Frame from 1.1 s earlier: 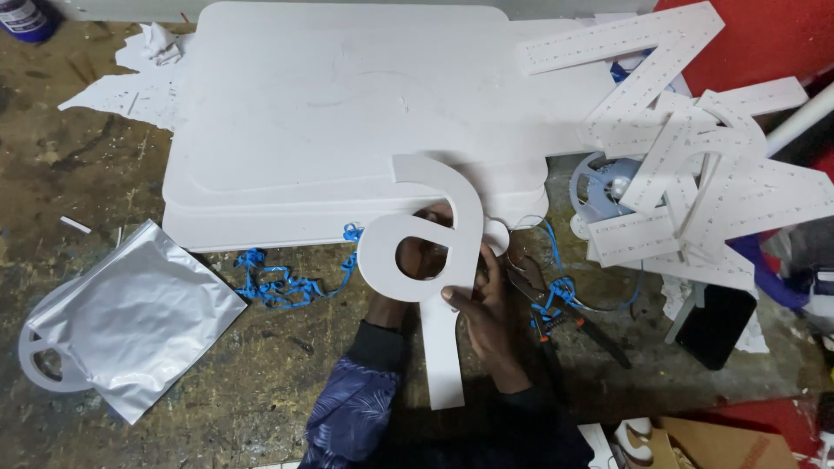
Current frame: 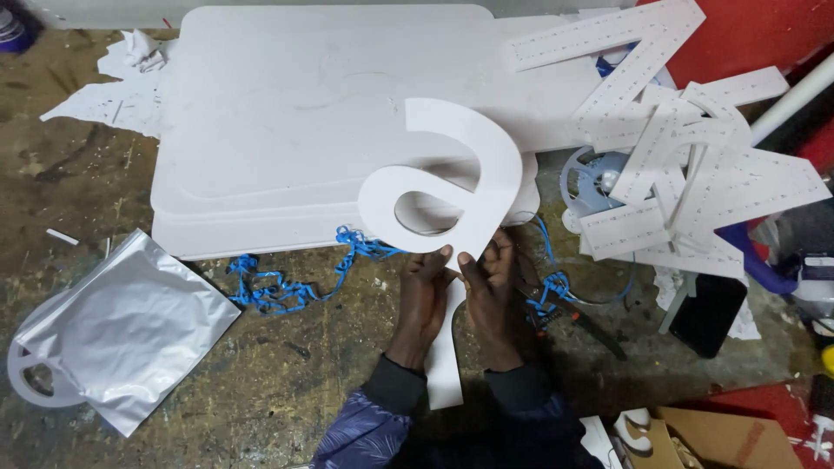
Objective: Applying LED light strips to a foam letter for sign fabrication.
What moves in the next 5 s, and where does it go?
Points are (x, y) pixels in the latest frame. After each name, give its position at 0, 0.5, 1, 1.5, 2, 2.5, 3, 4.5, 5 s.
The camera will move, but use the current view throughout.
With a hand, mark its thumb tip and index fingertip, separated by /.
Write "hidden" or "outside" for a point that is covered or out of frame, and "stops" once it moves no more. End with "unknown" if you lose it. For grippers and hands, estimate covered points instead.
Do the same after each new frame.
white foam letter a: (450, 185) (453, 195) (456, 176) (472, 205) (454, 186) (418, 147) stops
LED strip with blue backing: (553, 271) (553, 271) (553, 271) (553, 271) (553, 271) (553, 271) (553, 271) (552, 248) (528, 256)
left hand: (456, 244)/(453, 237) (440, 254)/(442, 255) (454, 250)/(453, 235) (441, 229)/(458, 206) (435, 256)/(448, 241) (422, 255)/(426, 247) (494, 296)/(491, 279) (499, 254)/(501, 246) (483, 253)/(490, 246)
right hand: (464, 255)/(488, 227) (462, 257)/(478, 234) (473, 245)/(490, 224) (470, 252)/(475, 242) (461, 248)/(476, 217) (527, 251)/(527, 237) (526, 308)/(550, 269) (540, 284)/(542, 260) (524, 274)/(530, 245)

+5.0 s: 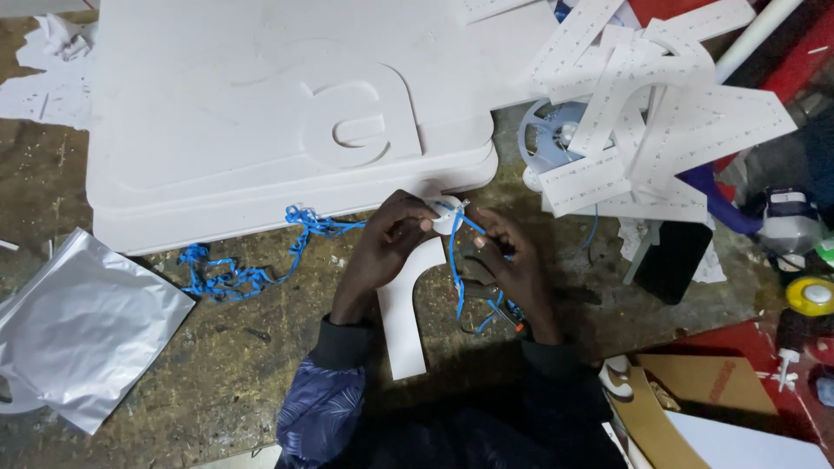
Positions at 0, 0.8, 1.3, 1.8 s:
LED strip with blue backing: (456, 221) (497, 233) (462, 236) (447, 242)
left hand: (430, 223)/(436, 215) (452, 253)/(461, 225) (428, 265)/(429, 249) (406, 250)/(412, 238)
right hand: (480, 240)/(484, 210) (530, 220)/(525, 210) (519, 217)/(504, 215) (544, 232)/(573, 210)

